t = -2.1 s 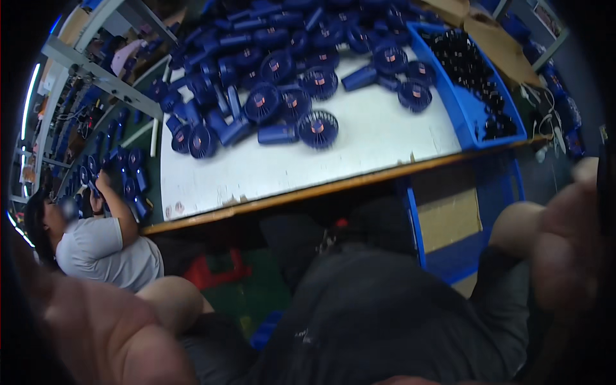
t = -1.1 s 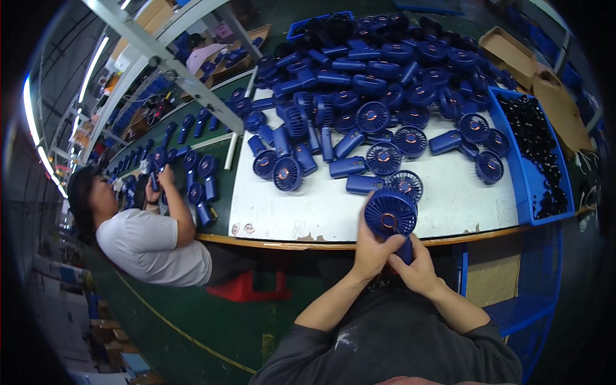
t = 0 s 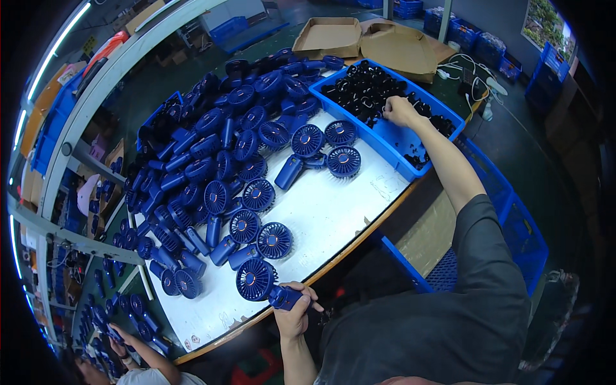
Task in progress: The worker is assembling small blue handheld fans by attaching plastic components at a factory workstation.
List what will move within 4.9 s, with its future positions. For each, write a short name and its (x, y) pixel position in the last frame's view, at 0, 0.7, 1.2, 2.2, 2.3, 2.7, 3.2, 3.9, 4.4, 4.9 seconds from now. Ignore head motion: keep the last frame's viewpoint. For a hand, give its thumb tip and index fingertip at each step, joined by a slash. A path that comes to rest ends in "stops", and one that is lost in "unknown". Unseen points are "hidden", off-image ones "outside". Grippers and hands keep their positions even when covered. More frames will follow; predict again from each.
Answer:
blue handheld fan: (266, 286) (292, 271) (292, 271) (422, 235) (416, 243) hidden hidden (411, 256) stops
blue handheld fan: (167, 279) (167, 279) (167, 279) (167, 279) (167, 279) (164, 279) (261, 301) (277, 286) (264, 283) (258, 291)
small black plastic clip: hidden hidden hidden hidden hidden hidden hidden hidden (342, 173) (298, 273)
left hand: (307, 297)/(301, 288) (327, 283)/(325, 271) (282, 280)/(305, 260) (176, 281)/(159, 293) (172, 286)/(160, 300) (172, 276)/(155, 290) (258, 296)/(223, 278) (307, 316)/(300, 296) (315, 285)/(308, 275) (306, 286)/(298, 277)
right hand: (386, 114)/(389, 112) (319, 273)/(308, 263) (314, 297)/(290, 276) (422, 251)/(425, 244) (417, 255)/(421, 249) (414, 250)/(413, 251) (342, 266)/(331, 240) (377, 122)/(372, 117) (348, 173)/(343, 169) (307, 283)/(303, 273)

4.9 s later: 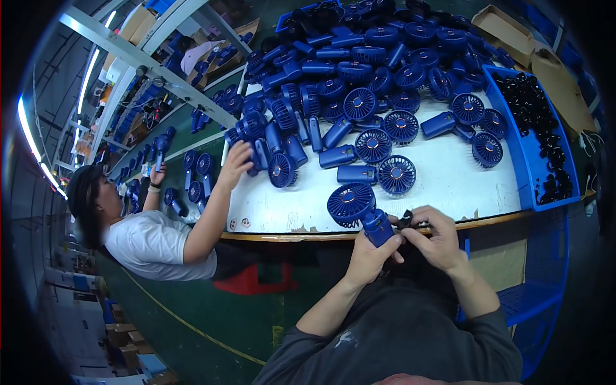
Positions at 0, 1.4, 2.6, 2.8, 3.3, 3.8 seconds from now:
blue handheld fan: (361, 213) (468, 274) (482, 286) stops
blue handheld fan: (281, 167) (281, 178) (386, 213) (365, 209) (365, 205) (378, 213)
small black plastic clip: hidden hidden hidden (531, 134) (400, 222) hidden
left hand: (399, 236)/(396, 223) (285, 177)/(255, 174) (400, 256)/(404, 237) (402, 241)/(402, 228) (399, 233)/(397, 219) (373, 219)/(396, 213)
right hand: (405, 234)/(409, 222) (463, 279)/(468, 280) (543, 152)/(541, 144) (534, 147)/(532, 141) (408, 235)/(408, 220) (388, 249)/(386, 217)

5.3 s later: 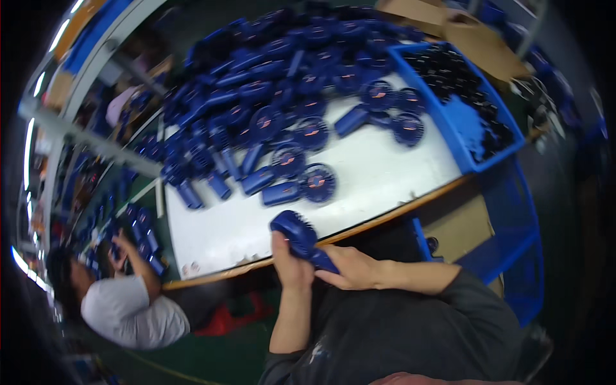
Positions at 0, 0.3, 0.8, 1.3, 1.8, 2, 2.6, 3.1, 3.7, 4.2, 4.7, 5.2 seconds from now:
blue handheld fan: (301, 241) (324, 213) (290, 229) (286, 229) (315, 226) (314, 223) (449, 225) hidden hidden hidden hidden hidden
blue handheld fan: hidden hidden hidden hidden (185, 180) (185, 180) (185, 180) (173, 182) (303, 238) (306, 222) (289, 232) (290, 229)
small black plastic clip: hidden hidden hidden (342, 229) (316, 230) hidden hidden hidden hidden hidden hidden hidden
left hand: (278, 230)/(296, 217) (332, 242)/(348, 217) (333, 254)/(328, 236) (340, 237)/(330, 226) (318, 241)/(345, 230) (310, 226)/(338, 213) (192, 189)/(173, 194) (182, 193)/(173, 195) (284, 228)/(298, 215) (334, 257)/(330, 233) (319, 253)/(314, 239) (335, 242)/(328, 229)
right hand: (324, 272)/(323, 249) (352, 241)/(355, 228) (454, 103)/(453, 101) (350, 234)/(347, 222) (335, 236)/(318, 220) (335, 248)/(318, 222) (441, 240)/(446, 233) (431, 239)/(431, 238) (323, 275)/(321, 254) (444, 108)/(441, 104) (440, 113)/(440, 105) (403, 139)/(398, 127)

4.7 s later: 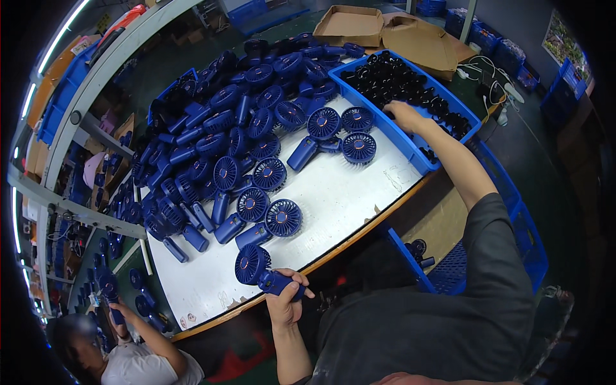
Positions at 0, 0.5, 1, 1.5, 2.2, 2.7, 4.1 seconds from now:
blue handheld fan: (263, 271) (264, 268) (267, 270) (276, 272) (279, 266) (428, 227) (434, 217)
blue handheld fan: hidden hidden (163, 271) (163, 271) (163, 271) (157, 269) (277, 264)
small black plastic clip: hidden (347, 150) (305, 260) (286, 274) hidden hidden hidden
left hand: (296, 285)/(289, 273) (308, 271)/(301, 261) (301, 279)/(295, 265) (312, 284)/(312, 273) (304, 272)/(305, 251) (162, 266)/(157, 275) (308, 294)/(303, 276)
right hand: (387, 121)/(386, 113) (348, 160)/(342, 149) (318, 270)/(297, 268) (305, 277)/(294, 268) (313, 288)/(298, 262) (422, 243)/(426, 239) (374, 106)/(374, 99)

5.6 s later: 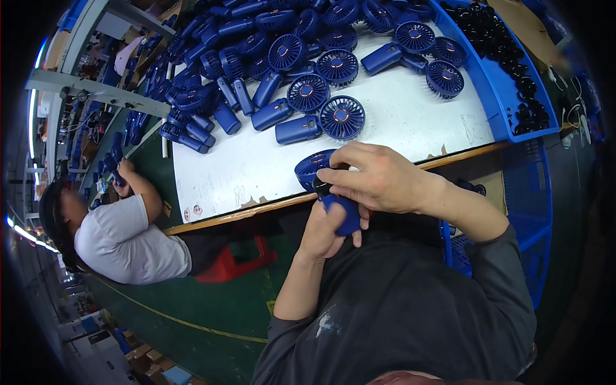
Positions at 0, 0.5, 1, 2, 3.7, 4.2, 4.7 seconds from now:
blue handheld fan: (325, 183) (387, 161) (453, 206) hidden hidden hidden hidden
blue handheld fan: (183, 138) (183, 138) (180, 137) (329, 162) (319, 163) (323, 160) (324, 162)
left hand: (336, 200)/(357, 190) (392, 193)/(346, 135) (187, 133)/(175, 148) (328, 177)/(359, 158) (364, 192)/(360, 181) stops
right hand: (340, 193)/(324, 174) (378, 216)/(377, 183) (449, 217)/(453, 217) (354, 203)/(350, 177) unknown

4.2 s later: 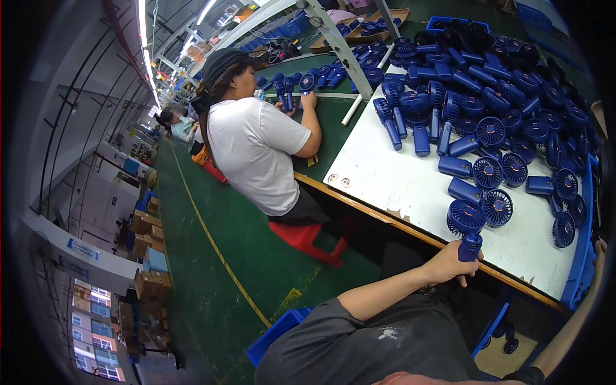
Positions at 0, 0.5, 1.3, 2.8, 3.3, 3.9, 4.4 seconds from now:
blue handheld fan: (468, 225) (468, 226) (468, 225) (481, 227) (491, 227) (484, 235) (484, 234)
small black plastic clip: hidden hidden hidden (596, 242) (509, 258) (477, 245) hidden
left hand: (478, 267)/(479, 258) (478, 267)/(479, 258) (470, 267)/(472, 258) (470, 264)/(472, 254) (484, 260)/(488, 250) (473, 274)/(478, 267) (462, 243)/(480, 244)

